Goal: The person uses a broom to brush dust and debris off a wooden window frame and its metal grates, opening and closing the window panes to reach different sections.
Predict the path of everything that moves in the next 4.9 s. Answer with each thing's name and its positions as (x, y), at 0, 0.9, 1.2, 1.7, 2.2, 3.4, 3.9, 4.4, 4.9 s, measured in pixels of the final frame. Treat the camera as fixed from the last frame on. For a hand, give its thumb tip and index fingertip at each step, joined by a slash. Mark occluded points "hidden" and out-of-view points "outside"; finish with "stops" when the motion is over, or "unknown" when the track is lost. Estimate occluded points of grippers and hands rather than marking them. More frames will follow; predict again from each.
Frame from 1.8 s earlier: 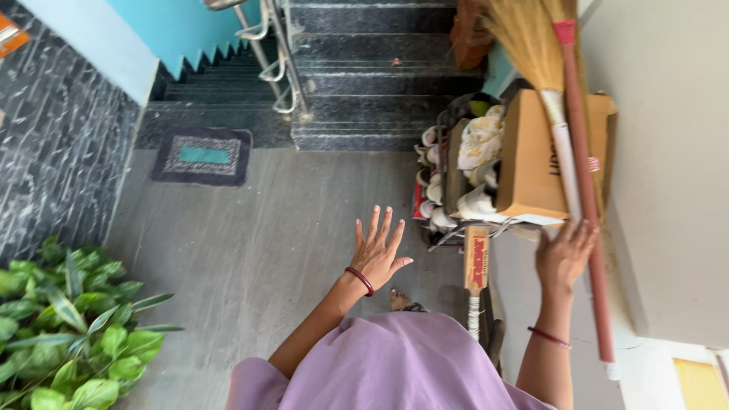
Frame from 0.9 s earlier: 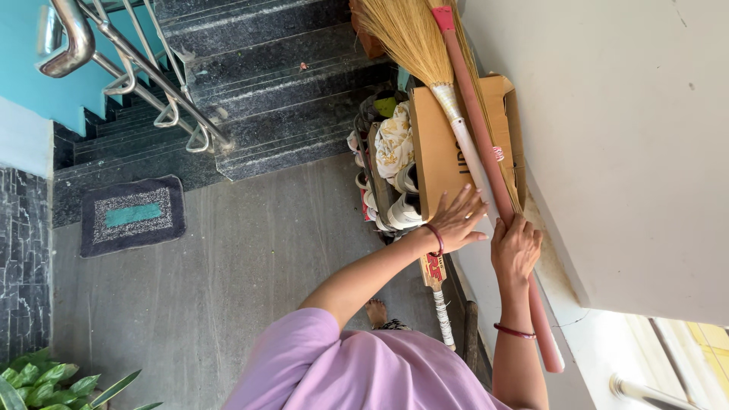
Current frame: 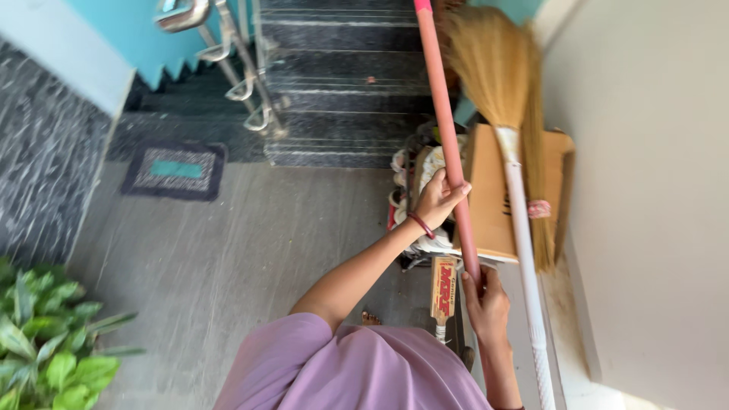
grass broom with pink handle: (439, 85) (163, 151) (109, 202) (72, 249) outside outside outside outside outside
left hand: (467, 186)/(462, 175) (253, 240)/(249, 223) (211, 268)/(206, 253) (181, 293)/(179, 292) (139, 309)/(138, 314) (18, 258)/(18, 264) outside outside outside
right hand: (467, 274)/(478, 267) (264, 263)/(267, 226) (213, 280)/(212, 249) (183, 268)/(173, 257) (112, 263)/(85, 255) outside outside outside outside

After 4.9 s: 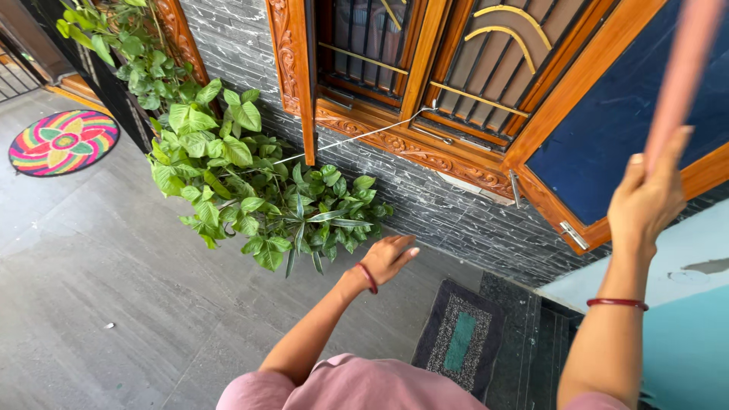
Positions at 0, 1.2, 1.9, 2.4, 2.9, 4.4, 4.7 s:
grass broom with pink handle: (690, 51) outside outside (483, 16) (475, 47) (423, 205) (386, 242)
left hand: (416, 251)/(414, 238) (556, 109)/(546, 77) (503, 103)/(500, 82) (510, 166)/(520, 161) (433, 144)/(454, 154) (438, 279)/(444, 288) (415, 316)/(417, 328)
right hand: (638, 160)/(685, 135) outside (480, 4)/outside (492, 95)/(515, 54) (474, 148)/(498, 112) (432, 306)/(447, 278) (411, 340)/(421, 308)

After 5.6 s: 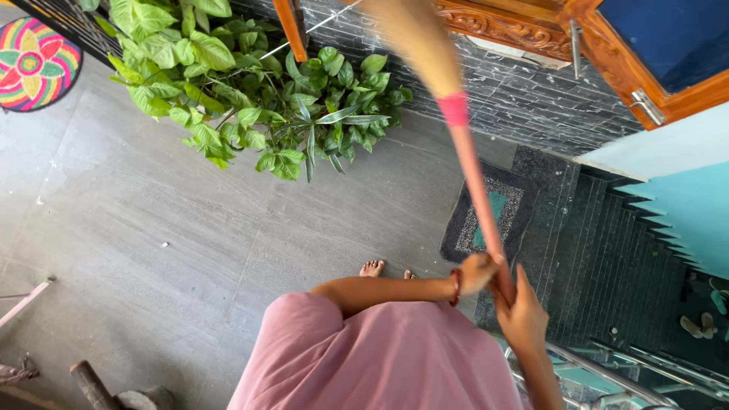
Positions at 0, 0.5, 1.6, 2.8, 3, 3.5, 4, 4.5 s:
grass broom with pink handle: (465, 150) (455, 155) (546, 179) (495, 141) outside (597, 89) outside outside
left hand: (498, 260)/(500, 268) (488, 255)/(490, 262) (546, 270)/(540, 276) (545, 256)/(535, 251) (648, 230)/(647, 193) (645, 276)/(629, 245) outside outside
right hand: (496, 290)/(521, 264) (488, 289)/(500, 259) (536, 292)/(552, 271) (546, 273)/(551, 247) (661, 230)/(696, 199) (639, 267)/(651, 224) outside outside

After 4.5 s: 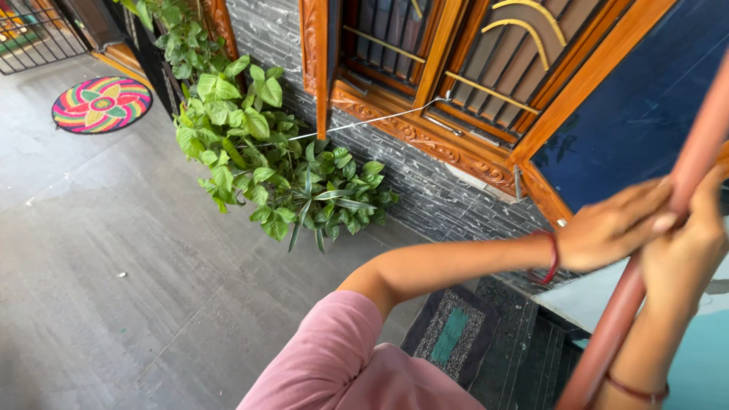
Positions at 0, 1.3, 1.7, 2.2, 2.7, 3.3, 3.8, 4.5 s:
grass broom with pink handle: (712, 114) outside (618, 98) (583, 79) (504, 19) (421, 147) (506, 29) (498, 10)
wood-framed window pane with blue glass: (327, 59) (327, 59) (327, 59) (327, 59) (327, 59) (345, 33) (335, 35) (292, 28)
left hand: (660, 227)/(662, 187) (700, 9)/outside outside outside (482, 109)/(463, 114) (334, 64)/(343, 36) (329, 71)/(326, 40) (302, 107)/(282, 89)
right hand: (661, 210)/(700, 177) outside outside outside (521, 130)/(536, 98) (479, 250)/(483, 223) (525, 205)/(537, 172) (533, 166)/(532, 156)

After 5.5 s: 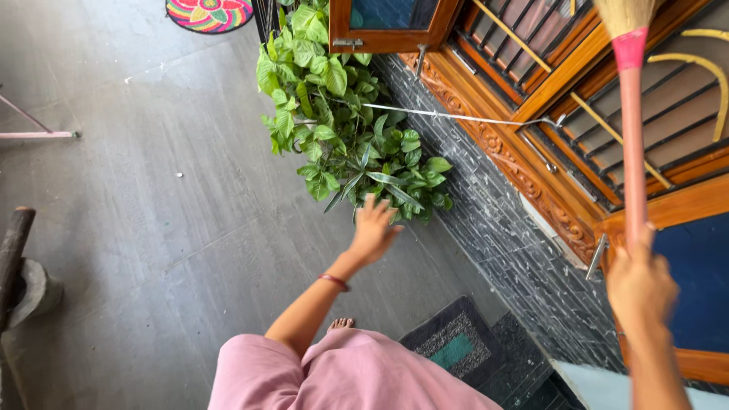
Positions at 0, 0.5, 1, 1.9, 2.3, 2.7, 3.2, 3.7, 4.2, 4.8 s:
grass broom with pink handle: (631, 102) (443, 210) (536, 70) outside outside outside outside outside outside outside
left hand: (399, 230)/(395, 210) (490, 310)/(477, 298) (506, 282)/(499, 258) (397, 232)/(403, 219) (419, 227)/(427, 211) (480, 141)/(484, 120) (480, 134)/(491, 111) (475, 152)/(479, 128) (493, 152)/(497, 122) (510, 132)/(521, 116)
right hand: (618, 253)/(651, 226) (491, 323)/(499, 295) (536, 185)/(540, 169) (530, 83)/(540, 59) (541, 133)/(553, 110) outside (545, 3)/outside outside outside outside

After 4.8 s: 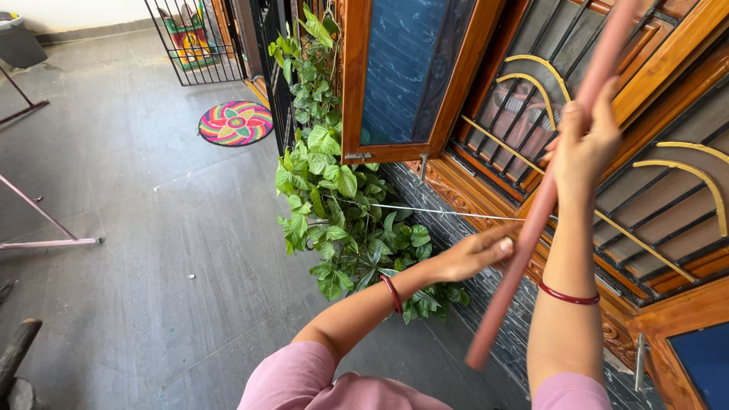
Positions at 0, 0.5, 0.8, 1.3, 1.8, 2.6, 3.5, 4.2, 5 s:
grass broom with pink handle: (613, 40) (461, 63) (502, 84) (510, 132) (394, 236) (379, 272) (361, 279) (370, 255) outside
left hand: (509, 243)/(518, 225) (486, 220)/(482, 190) (503, 224)/(496, 198) (502, 307)/(492, 267) (474, 382)/(450, 343) (456, 396)/(446, 385) outside/(420, 399) outside/(381, 375) outside
right hand: (571, 108)/(611, 77) (485, 212)/(502, 184) (495, 217)/(508, 190) (493, 290)/(512, 267) (461, 364)/(462, 336) (444, 394)/(441, 364) outside/(420, 385) (383, 393)/(397, 367) outside

